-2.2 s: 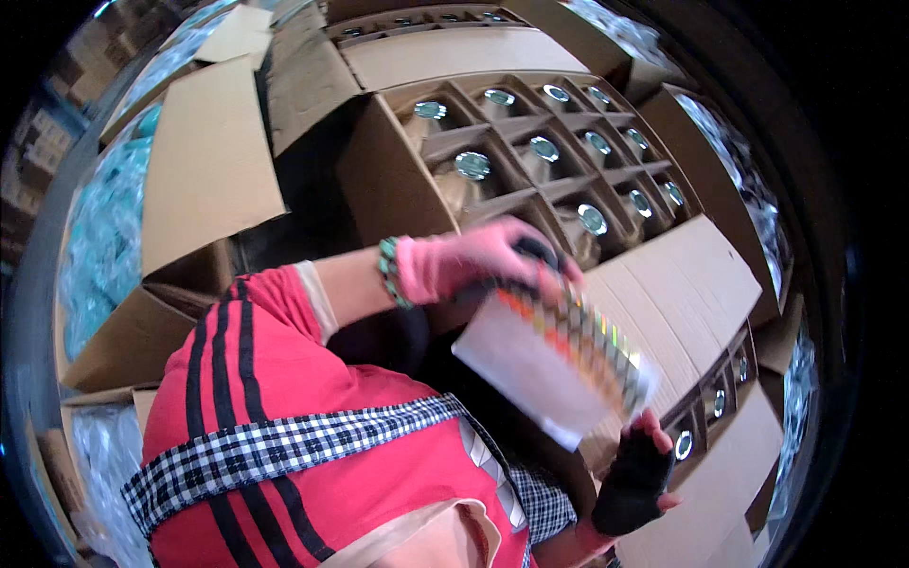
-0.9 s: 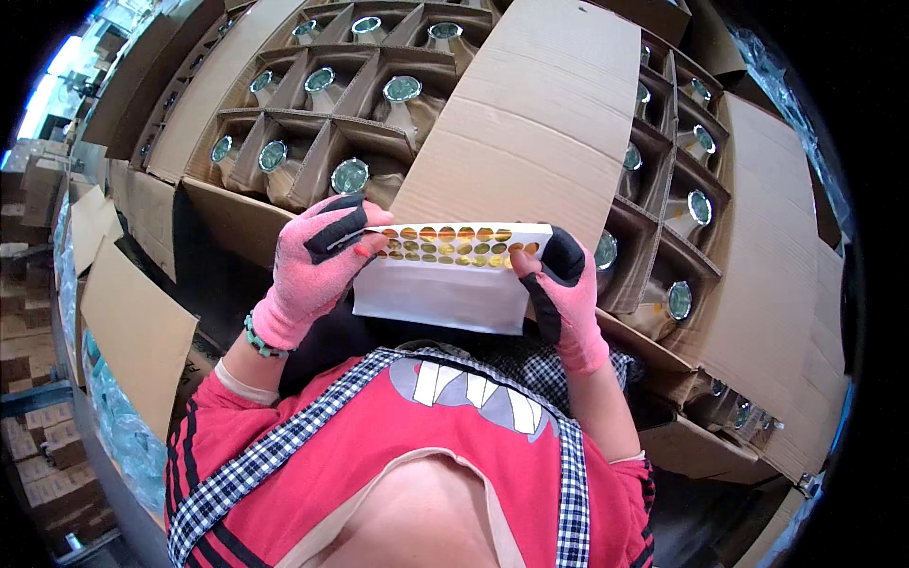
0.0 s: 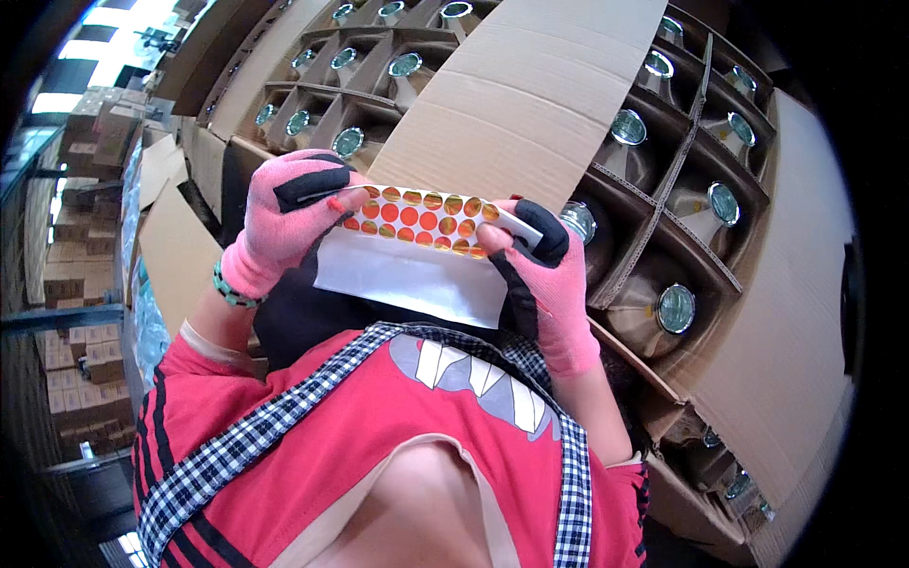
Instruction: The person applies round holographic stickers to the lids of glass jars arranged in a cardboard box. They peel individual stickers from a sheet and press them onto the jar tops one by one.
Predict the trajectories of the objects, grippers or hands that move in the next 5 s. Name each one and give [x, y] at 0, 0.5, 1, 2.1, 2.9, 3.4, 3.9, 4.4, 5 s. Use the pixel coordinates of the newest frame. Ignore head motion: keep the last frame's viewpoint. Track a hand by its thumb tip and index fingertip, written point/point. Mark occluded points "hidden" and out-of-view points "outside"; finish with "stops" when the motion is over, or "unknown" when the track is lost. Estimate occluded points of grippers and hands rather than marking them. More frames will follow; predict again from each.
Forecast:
white sheet of round holographic stickers: [419, 248] [406, 255] [461, 258] [478, 280] [426, 258] [451, 280] [445, 284] [448, 299] [396, 205]
left hand: [361, 197]/[361, 187] [318, 189]/[332, 169] [236, 316]/[222, 302] [256, 168]/[249, 150] [261, 206]/[253, 191] [262, 231]/[276, 244] [298, 425]/[295, 435] [283, 394]/[279, 399] [290, 176]/[305, 120]
right hand: [490, 238]/[491, 209] [494, 250]/[496, 229] [535, 286]/[526, 258] [528, 259]/[543, 255] [478, 275]/[493, 252] [467, 283]/[479, 262] [502, 287]/[498, 260] [510, 274]/[523, 277] [422, 190]/[449, 171]

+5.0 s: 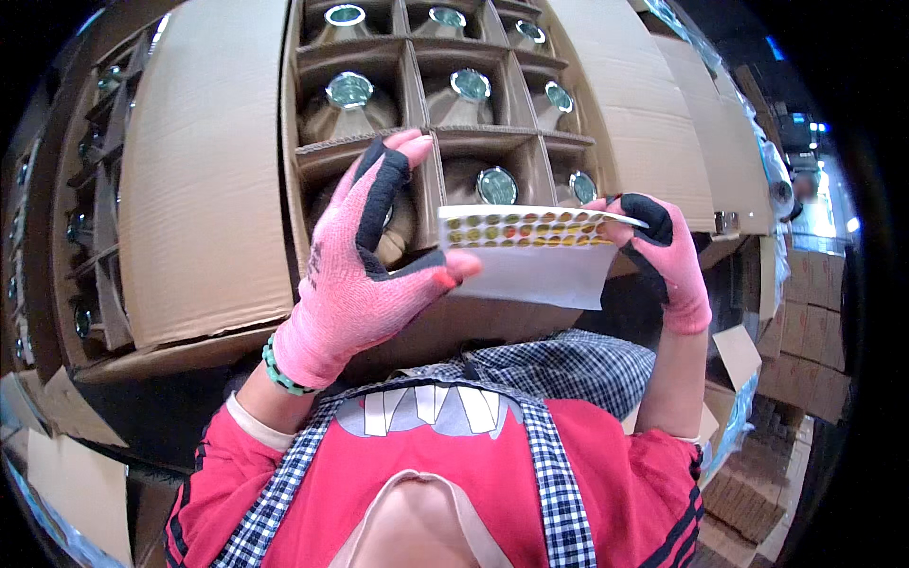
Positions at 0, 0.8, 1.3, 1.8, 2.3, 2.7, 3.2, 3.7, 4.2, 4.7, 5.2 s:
white sheet of round holographic stickers: [525, 250] [507, 319] [512, 324] [499, 326] [500, 334] [497, 338] [503, 324] [516, 316] [509, 315] [504, 316] [503, 325]
left hand: [468, 267]/[439, 163] [454, 283]/[458, 267] [445, 316]/[465, 288] [457, 320]/[466, 299] [463, 335]/[473, 314] [473, 332]/[480, 315] [463, 313]/[469, 296] [453, 299]/[459, 280] [454, 297]/[459, 277] [461, 304]/[468, 290] [457, 308]/[462, 291]
right hand: [613, 232]/[609, 209] [575, 303]/[574, 273] [552, 314]/[574, 273] [558, 318]/[571, 296] [540, 325]/[548, 308] [527, 325]/[537, 307] [572, 321]/[596, 262] [590, 305]/[602, 280] [585, 297]/[594, 286] [582, 207]/[587, 201] [597, 197]/[602, 172]

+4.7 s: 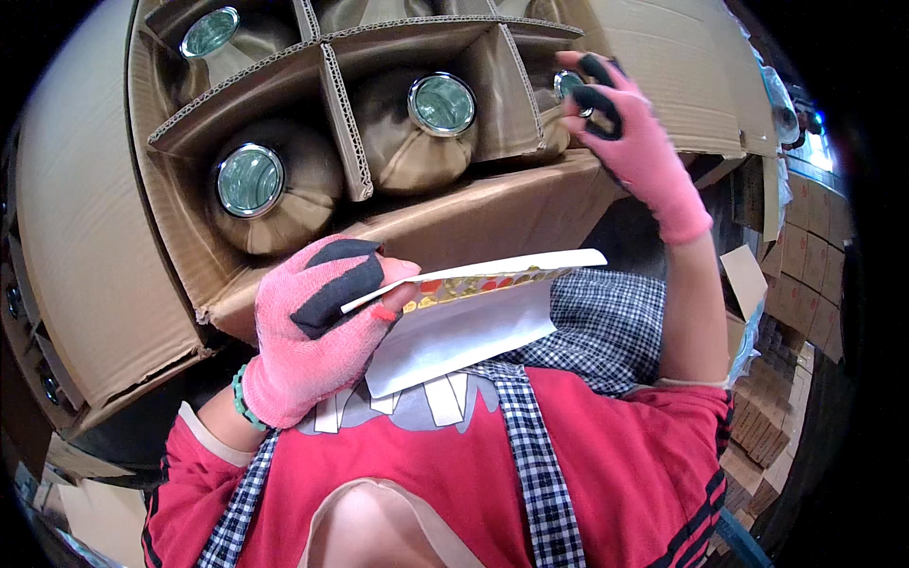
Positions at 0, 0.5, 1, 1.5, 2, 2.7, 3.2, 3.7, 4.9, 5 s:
white sheet of round holographic stickers: [469, 310] [469, 322] [457, 317] [443, 317] [440, 347] [427, 318] [423, 313] [423, 315] [488, 340] [496, 338]
round gold holographic sticker: hidden hidden hidden [523, 266] [470, 225] [368, 157] [368, 157] [368, 157] hidden hidden
left hand: [400, 299]/[407, 277] [396, 306]/[399, 280] [376, 298]/[374, 271] [371, 298]/[370, 273] [410, 336]/[419, 313] [348, 298]/[360, 283] [351, 290]/[356, 263] [353, 295]/[355, 272] [453, 358]/[464, 331] [461, 352]/[467, 329]
right hand: [573, 117]/[580, 108] [595, 104]/[601, 68] [558, 275]/[571, 247] [563, 286]/[563, 273] [408, 145]/[390, 118] [544, 262]/[547, 230] [528, 242]/[536, 220] [540, 257]/[538, 232] [249, 212]/[241, 196] [252, 213]/[238, 199]

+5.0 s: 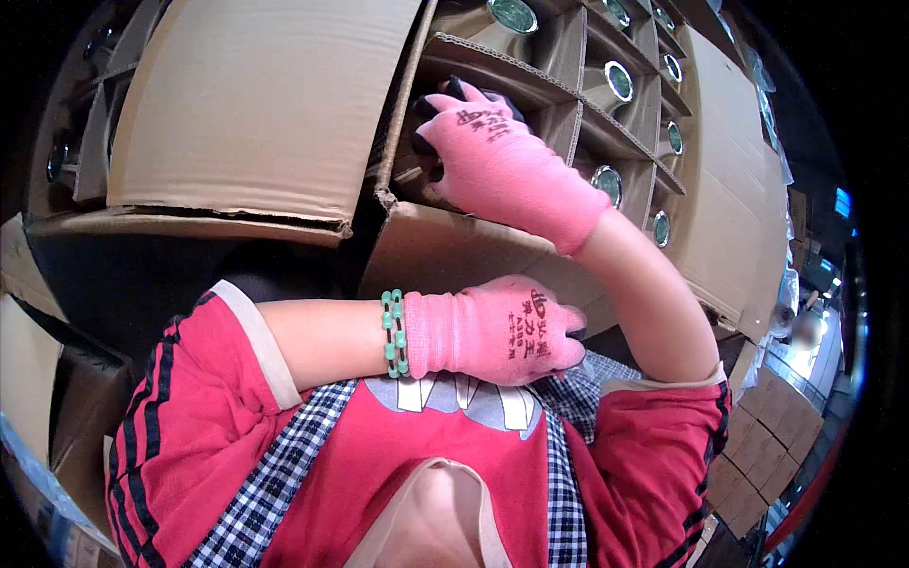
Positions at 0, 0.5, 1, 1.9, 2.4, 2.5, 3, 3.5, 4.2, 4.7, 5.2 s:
white sheet of round holographic stickers: [571, 369] [623, 303] [585, 270] [576, 284] [586, 279] [584, 283] [587, 284] [569, 272] [567, 270] [566, 266] [569, 295]
round gold holographic sticker: hidden hidden hidden [628, 235] [653, 241] [715, 222] hidden hidden hidden hidden hidden
left hand: [536, 371]/[552, 354] [589, 306]/[607, 283] [577, 217]/[574, 196] [565, 236]/[574, 218] [565, 228]/[573, 214] [561, 227]/[569, 214] [565, 228]/[573, 212] [564, 224]/[572, 208] [567, 219]/[574, 206] [575, 211]/[572, 193] [567, 253]/[581, 239]
right hand: [443, 161]/[431, 140] [726, 214]/[746, 161] [657, 266]/[675, 250] [629, 246]/[649, 242] [655, 248]/[671, 250] [709, 221]/[723, 222] [659, 141]/[662, 119] [619, 260]/[637, 234] [624, 236]/[639, 226] [635, 241]/[650, 231] [586, 83]/[577, 54]

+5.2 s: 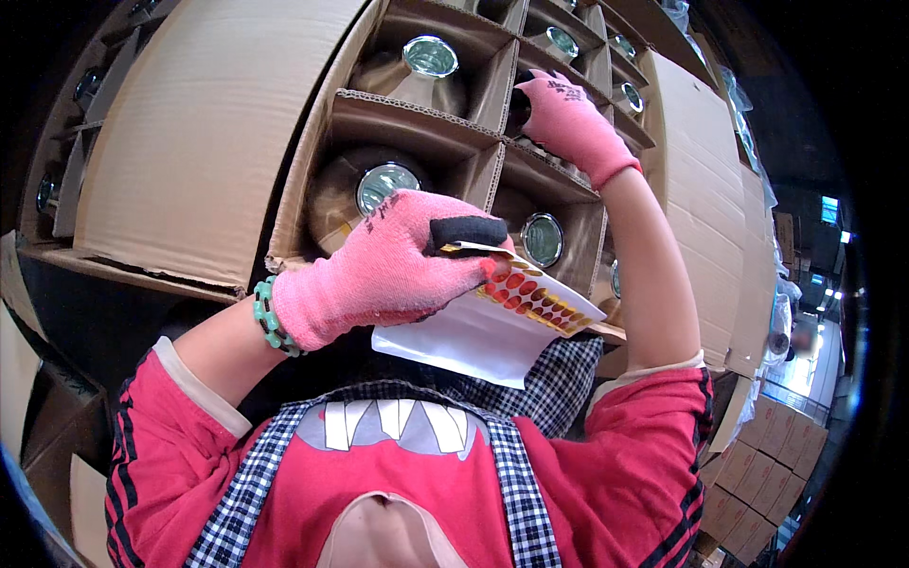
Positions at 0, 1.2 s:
white sheet of round holographic stickers: [490, 315] [481, 282]
left hand: [485, 273]/[500, 260] [484, 229]/[489, 211]
right hand: [530, 118]/[521, 91] [542, 236]/[554, 221]

